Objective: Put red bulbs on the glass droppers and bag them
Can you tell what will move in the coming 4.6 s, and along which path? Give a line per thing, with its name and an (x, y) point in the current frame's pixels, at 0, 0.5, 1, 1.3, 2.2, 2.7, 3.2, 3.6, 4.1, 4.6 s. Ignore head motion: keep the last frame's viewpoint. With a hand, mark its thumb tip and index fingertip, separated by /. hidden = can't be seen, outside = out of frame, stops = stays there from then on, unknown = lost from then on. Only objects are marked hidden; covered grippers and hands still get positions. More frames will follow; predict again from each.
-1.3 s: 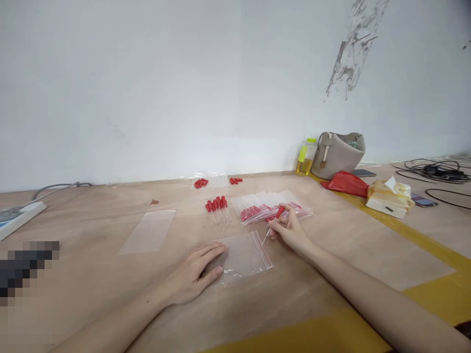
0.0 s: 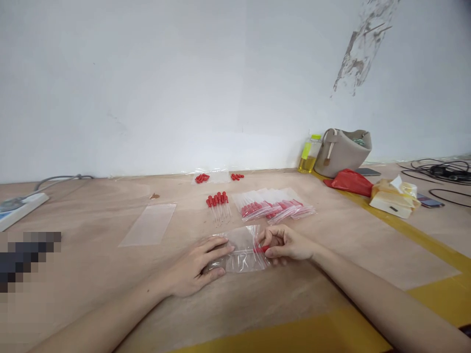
glass dropper with red bulb: (227, 204) (227, 204) (227, 204) (227, 204) (284, 215) (262, 240) (261, 243) (247, 246) (244, 250) (244, 250)
left hand: (223, 270)/(235, 249) (222, 267)/(232, 247) (220, 261)/(219, 262) (219, 263)/(230, 252) (221, 264)/(232, 251) (222, 267)/(234, 244) (223, 268)/(232, 243) (223, 267)/(233, 243) (223, 268)/(234, 249) (222, 270)/(233, 250)
right hand: (267, 255)/(269, 248) (261, 243)/(263, 251) (264, 224)/(263, 224) (230, 203)/(233, 201) (280, 210)/(288, 197) (274, 237)/(277, 235) (273, 241)/(273, 240) (265, 240)/(262, 252) (253, 208)/(252, 209) (228, 198)/(226, 192)

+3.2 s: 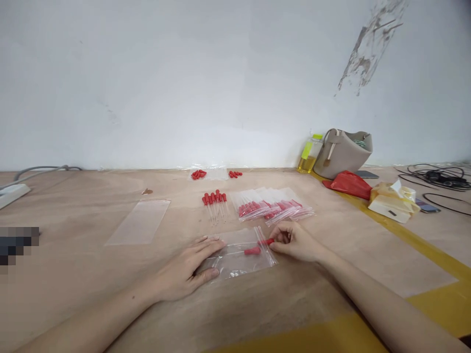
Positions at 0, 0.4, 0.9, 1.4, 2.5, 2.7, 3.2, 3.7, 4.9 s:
glass dropper with red bulb: (258, 245) (243, 248) (240, 252) stops
glass dropper with red bulb: (225, 204) (225, 204) (225, 204) (232, 198) (260, 244) (254, 243) (252, 236) (239, 245) (238, 244)
right hand: (270, 244)/(270, 242) (262, 243)/(259, 255) (250, 208)/(249, 209) (224, 197)/(223, 190) (277, 249)/(271, 242) (269, 244)/(266, 240) (265, 231)/(263, 234) (263, 237)/(258, 236) unknown

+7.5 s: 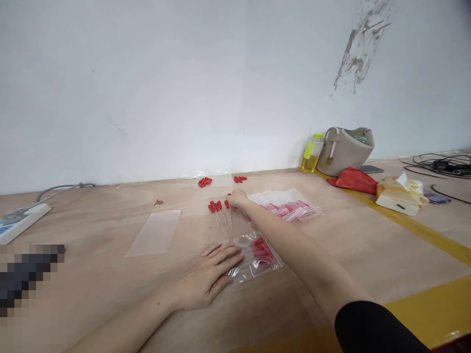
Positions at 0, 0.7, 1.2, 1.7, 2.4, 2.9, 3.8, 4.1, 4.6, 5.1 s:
clear zip bag: (252, 256) (258, 254) (257, 253) (256, 253) (255, 253) (258, 254) (253, 209) (250, 209) (252, 205) (251, 206)
clear zip bag: (155, 232) (155, 232) (155, 232) (155, 232) (155, 232) (155, 232) (160, 232) (172, 247) (230, 282) (245, 271)
glass dropper with red bulb: (231, 204) (298, 229) (296, 229) (295, 233) (273, 248) (256, 254) hidden hidden hidden hidden
right hand: (224, 195)/(227, 196) (299, 219)/(301, 213) (297, 222)/(301, 218) (298, 224)/(302, 221) (280, 249)/(282, 244) (263, 237)/(272, 240) (254, 207)/(258, 206) (261, 213)/(267, 218) (251, 221)/(246, 212) (254, 249)/(261, 253)

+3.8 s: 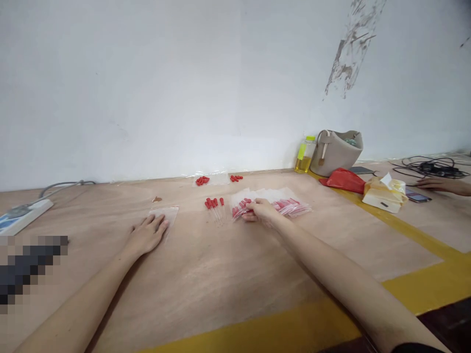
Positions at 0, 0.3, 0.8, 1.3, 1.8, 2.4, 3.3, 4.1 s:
clear zip bag: (158, 226) (169, 239) (221, 268) (235, 259) (229, 259) (229, 253) (227, 248) (233, 245)
glass dropper with red bulb: (223, 208) (223, 208) (223, 208) (223, 208) (223, 208) (223, 208) hidden (239, 245)
left hand: (166, 220)/(163, 216) (179, 237)/(167, 242) (223, 259)/(224, 244) (223, 270)/(236, 252) (223, 272)/(237, 251) (217, 262)/(228, 244) (219, 258)/(229, 244) (223, 255)/(230, 239)
right hand: (247, 204)/(250, 202) (253, 209)/(259, 214) (244, 216)/(239, 208) (245, 241)/(251, 245) (263, 285)/(243, 266) (261, 277)/(249, 266) unknown

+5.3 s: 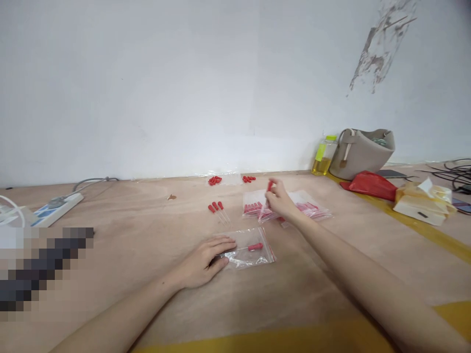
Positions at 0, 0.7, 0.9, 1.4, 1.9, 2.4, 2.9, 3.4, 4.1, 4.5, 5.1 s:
glass dropper with red bulb: hidden (262, 241) (255, 243) (245, 251) stops
glass dropper with red bulb: (224, 211) (224, 211) (224, 211) (224, 211) (231, 210) (240, 213) (287, 220) (262, 237) (247, 247) stops
glass dropper with red bulb: (219, 212) (219, 212) (219, 212) (219, 212) (219, 212) (219, 212) (219, 212) (219, 212) (219, 212) (219, 212) (242, 209)

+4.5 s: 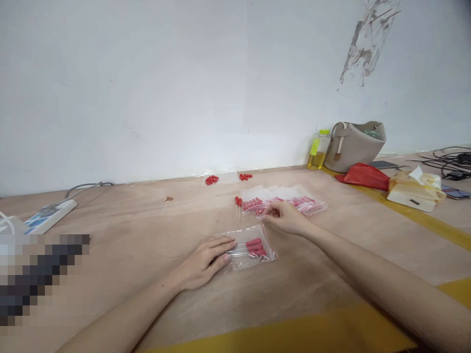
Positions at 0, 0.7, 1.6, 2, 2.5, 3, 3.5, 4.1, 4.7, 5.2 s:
glass dropper with red bulb: (240, 208) (240, 206) (261, 235) (246, 242) stops
glass dropper with red bulb: (237, 207) (237, 207) (237, 207) (237, 207) (236, 212) (257, 213) (287, 215) (282, 222) (260, 238) (245, 237)
right hand: (265, 218)/(265, 220) (240, 199)/(241, 196) (270, 233)/(274, 227) (268, 237)/(266, 231) (235, 204)/(237, 200) unknown

